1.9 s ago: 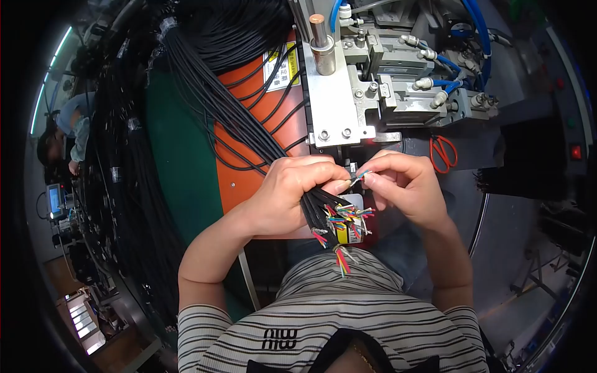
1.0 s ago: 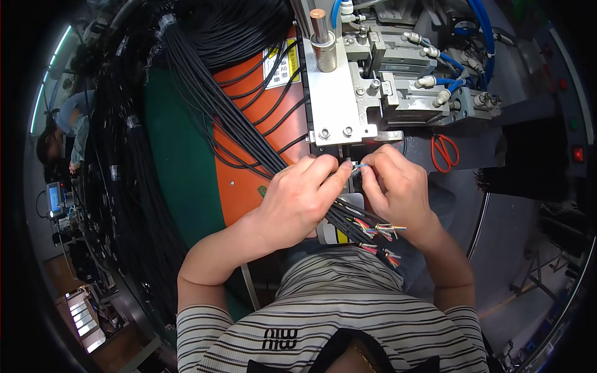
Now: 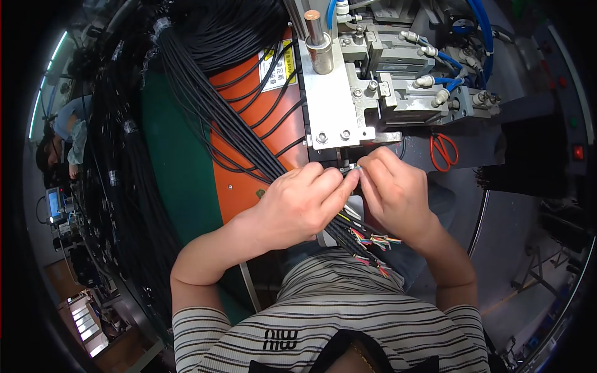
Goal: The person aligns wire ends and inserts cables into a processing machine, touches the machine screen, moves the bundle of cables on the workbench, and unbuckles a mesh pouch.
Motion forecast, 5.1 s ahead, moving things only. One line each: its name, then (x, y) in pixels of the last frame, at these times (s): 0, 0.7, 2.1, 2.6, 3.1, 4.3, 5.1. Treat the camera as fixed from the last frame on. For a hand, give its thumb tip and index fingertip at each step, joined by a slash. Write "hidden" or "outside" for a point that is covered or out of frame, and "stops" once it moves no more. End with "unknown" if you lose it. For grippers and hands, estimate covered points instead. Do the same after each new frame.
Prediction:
bundle of black cables with colored wire ends: (240, 133) (241, 133) (293, 199) hidden hidden (238, 134) (238, 144)
left hand: (329, 202)/(350, 170) (330, 200)/(353, 168) (301, 178)/(322, 169) unknown
right hand: (361, 171)/(364, 168) (366, 174)/(363, 166) (354, 155)/(358, 158) unknown

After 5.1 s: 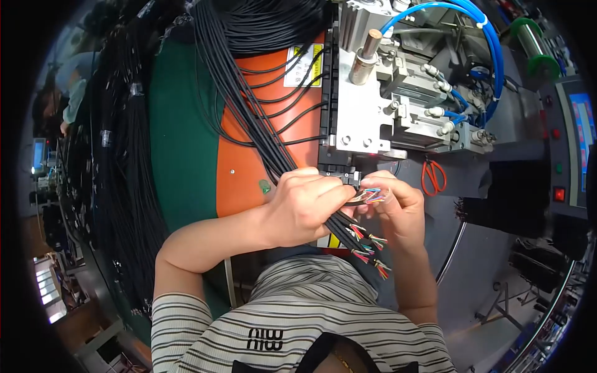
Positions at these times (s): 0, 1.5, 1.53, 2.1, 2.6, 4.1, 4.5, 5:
bundle of black cables with colored wire ends: (257, 129) (265, 114) (264, 122) (257, 118) (256, 124) (252, 126) (241, 125) (256, 130)
left hand: (345, 214)/(351, 197) (352, 209)/(355, 195) (352, 208)/(359, 193) (350, 202)/(347, 195) (343, 210)/(348, 191) (330, 201)/(356, 174) (302, 187)/(324, 169) (348, 203)/(356, 188)
right hand: (375, 197)/(365, 183) (382, 182)/(376, 179) (376, 185)/(372, 182) (370, 190)/(363, 182) (367, 192)/(372, 190) (367, 175)/(369, 173) (360, 191)/(360, 184) (365, 184)/(364, 173)

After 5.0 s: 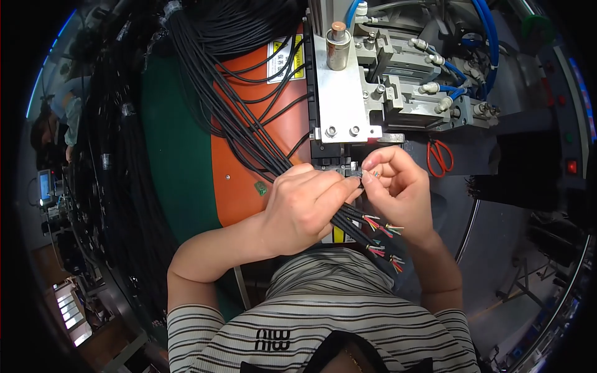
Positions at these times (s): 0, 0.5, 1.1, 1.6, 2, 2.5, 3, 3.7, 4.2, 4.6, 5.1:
bundle of black cables with colored wire ends: (241, 133) (241, 133) (241, 135) (239, 133) (239, 133) (239, 132) (238, 132) (237, 132) (238, 132) (226, 128) (232, 137)
left hand: (347, 197)/(353, 181) (352, 195)/(355, 183) (351, 184)/(348, 179) (348, 193)/(344, 185) (349, 184)/(343, 178) (349, 186)/(341, 181) (342, 195)/(342, 186) (329, 196)/(348, 164) (336, 194)/(353, 166) (300, 185)/(315, 164) (334, 199)/(335, 182)
right hand: (361, 175)/(360, 163) (365, 178)/(359, 165) (377, 177)/(369, 160) (368, 180)/(362, 172) (356, 184)/(359, 181) (363, 177)/(358, 174) (364, 176)/(364, 172) (361, 171)/(364, 167) (365, 165)/(366, 159) (361, 175)/(364, 166) (364, 189)/(360, 171)

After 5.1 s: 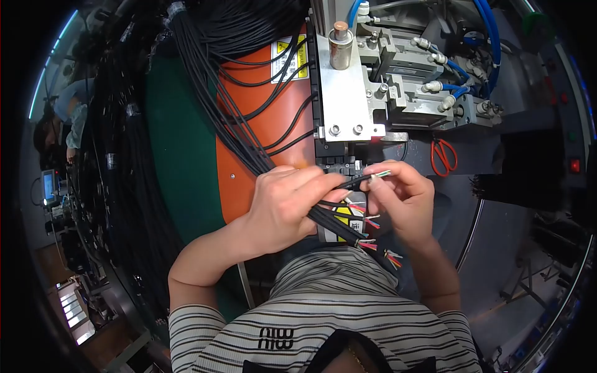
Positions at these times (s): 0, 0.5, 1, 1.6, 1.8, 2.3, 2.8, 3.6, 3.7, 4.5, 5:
bundle of black cables with colored wire ends: (237, 136) (249, 132) (251, 133) (251, 132) (251, 132) (250, 133) (246, 134) (246, 133) (245, 133) (239, 125) (242, 132)
left hand: (338, 198)/(339, 181) (354, 193)/(355, 179) (350, 193)/(346, 185) (349, 197)/(345, 192) (347, 190)/(342, 188) (338, 190)/(345, 177) (324, 199)/(351, 163) (335, 195)/(358, 166) (335, 197)/(357, 166) (328, 192)/(331, 169) (336, 190)/(342, 169)
right hand: (368, 188)/(364, 170) (373, 176)/(360, 170) (366, 176)/(359, 163) (367, 180)/(360, 168) (368, 178)/(366, 167) (367, 172)/(370, 169) (365, 170)/(369, 169) (368, 165)/(367, 160) (369, 163)/(368, 157) (355, 189)/(352, 171) (367, 178)/(360, 165)

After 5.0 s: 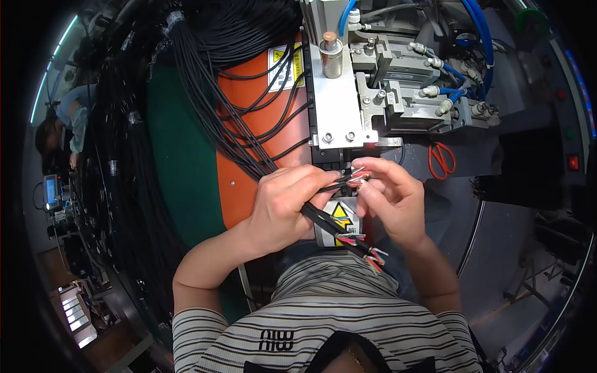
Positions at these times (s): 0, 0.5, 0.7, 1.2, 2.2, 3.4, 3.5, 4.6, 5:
bundle of black cables with colored wire ends: (241, 141) (251, 139) (250, 139) (249, 140) (247, 141) (240, 140) (242, 140) (254, 138) (258, 138)
left hand: (332, 195)/(337, 175) (350, 198)/(352, 184) (346, 194)/(343, 182) (344, 202)/(346, 182) (326, 200)/(345, 169) (314, 186)/(321, 172) (324, 189)/(327, 178) (345, 190)/(337, 193) (342, 200)/(332, 200)
right hand: (362, 183)/(355, 170) (359, 184)/(352, 161) (360, 187)/(357, 160) (370, 184)/(355, 173) (363, 176)/(367, 173) (346, 197)/(344, 184) (350, 188)/(349, 171) (365, 180)/(353, 172) (361, 186)/(350, 178)

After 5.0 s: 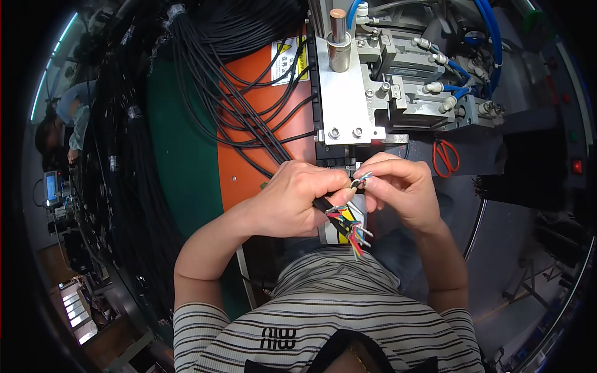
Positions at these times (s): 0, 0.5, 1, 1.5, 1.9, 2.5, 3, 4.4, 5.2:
bundle of black cables with colored wire ends: (260, 132) (251, 137) (250, 135) (250, 136) (247, 136) (244, 131) (242, 137) (254, 132) (259, 129)
left hand: (346, 197)/(336, 197) (331, 194)/(353, 165) (331, 192)/(351, 165) (337, 194)/(359, 167) (337, 193)/(359, 165) (316, 188)/(334, 164) (333, 186)/(331, 174) (346, 189)/(344, 182) (348, 190)/(345, 189)
right hand: (365, 183)/(355, 176) (368, 172)/(373, 171) (369, 172)/(371, 168) (370, 171)/(375, 169) (369, 170)/(372, 170) (369, 166)/(369, 163) (350, 194)/(349, 176) (360, 186)/(358, 162) (372, 178)/(360, 170)

